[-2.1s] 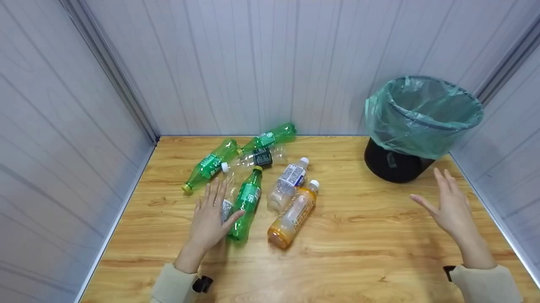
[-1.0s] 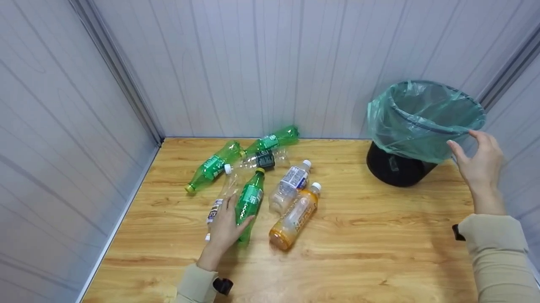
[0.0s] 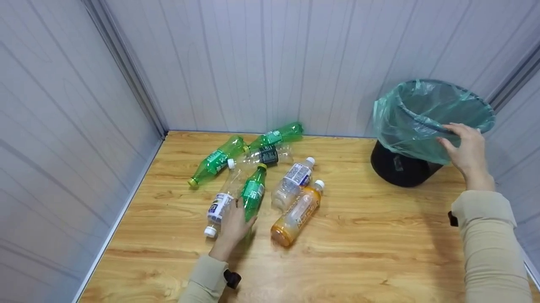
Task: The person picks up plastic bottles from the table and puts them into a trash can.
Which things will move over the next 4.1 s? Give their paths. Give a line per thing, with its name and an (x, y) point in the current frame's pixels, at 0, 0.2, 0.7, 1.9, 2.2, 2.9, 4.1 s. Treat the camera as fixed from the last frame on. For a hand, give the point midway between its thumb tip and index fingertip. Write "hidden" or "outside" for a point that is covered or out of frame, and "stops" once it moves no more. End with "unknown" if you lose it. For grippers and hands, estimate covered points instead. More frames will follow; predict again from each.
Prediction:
green soda bottle with yellow cap: (251, 199) (252, 200) (252, 199) (249, 201) (247, 199) (243, 192) (241, 182)
black trash can with green liner: (425, 132) (425, 132) (425, 132) (417, 135) (413, 137) (402, 142) (376, 152)
left hand: (246, 205) (246, 207) (246, 207) (242, 210) (241, 209) (236, 203) (235, 200)
right hand: (438, 130) (439, 130) (441, 129) (429, 133) (425, 135) (415, 143) (390, 160)

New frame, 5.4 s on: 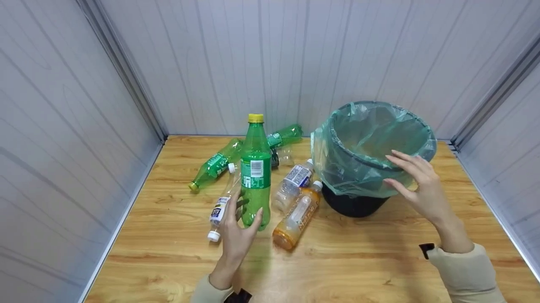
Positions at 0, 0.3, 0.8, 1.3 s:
green soda bottle with yellow cap: (256, 175) (264, 169) (293, 146) (317, 128)
left hand: (248, 197) (255, 191) (279, 172) (295, 153)
right hand: (384, 168) (399, 159) (430, 129) (428, 130)

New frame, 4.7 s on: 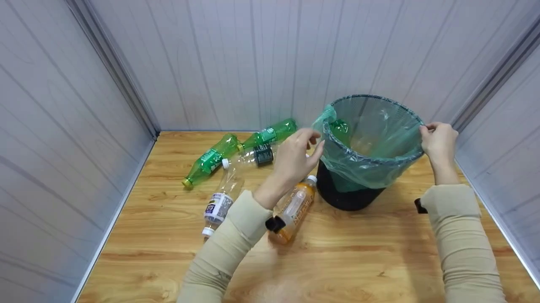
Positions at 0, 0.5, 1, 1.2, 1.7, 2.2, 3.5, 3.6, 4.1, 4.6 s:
orange-labeled bottle with white cap: (294, 210) (294, 210) (294, 210) (298, 213) (301, 209) (302, 209) (302, 208) (302, 208) (300, 202) (296, 190)
left hand: (319, 140) (309, 169) (303, 185) (303, 187) (302, 190) (301, 191) (300, 190) (300, 190) (300, 184) (294, 167)

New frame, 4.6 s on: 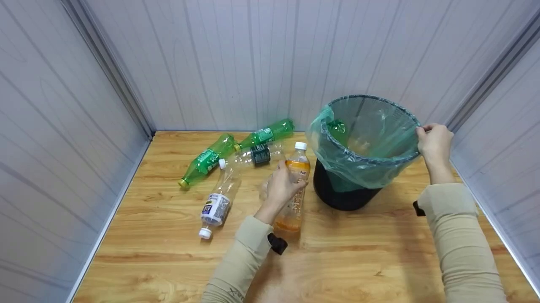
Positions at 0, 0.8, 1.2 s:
orange-labeled bottle with white cap: (294, 190) (299, 170) (305, 155)
left hand: (292, 168) (297, 149) (302, 134)

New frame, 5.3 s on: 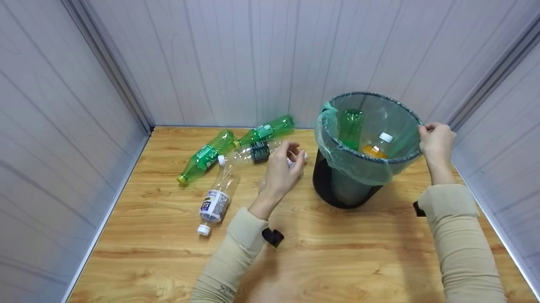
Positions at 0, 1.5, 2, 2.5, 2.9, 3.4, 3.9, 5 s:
clear bottle with white label: (217, 200) (217, 200) (225, 191) (227, 193) (227, 193) (228, 193) (231, 188) (247, 162)
left hand: (298, 148) (230, 172) (225, 177) (226, 182) (227, 182) (229, 179) (232, 168) (245, 147)

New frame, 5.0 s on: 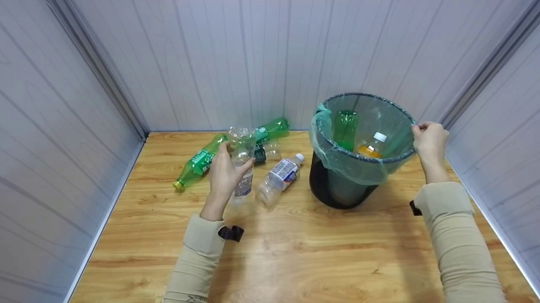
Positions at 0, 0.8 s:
clear bottle with white label: (241, 166) (254, 150)
left hand: (240, 150) (254, 141)

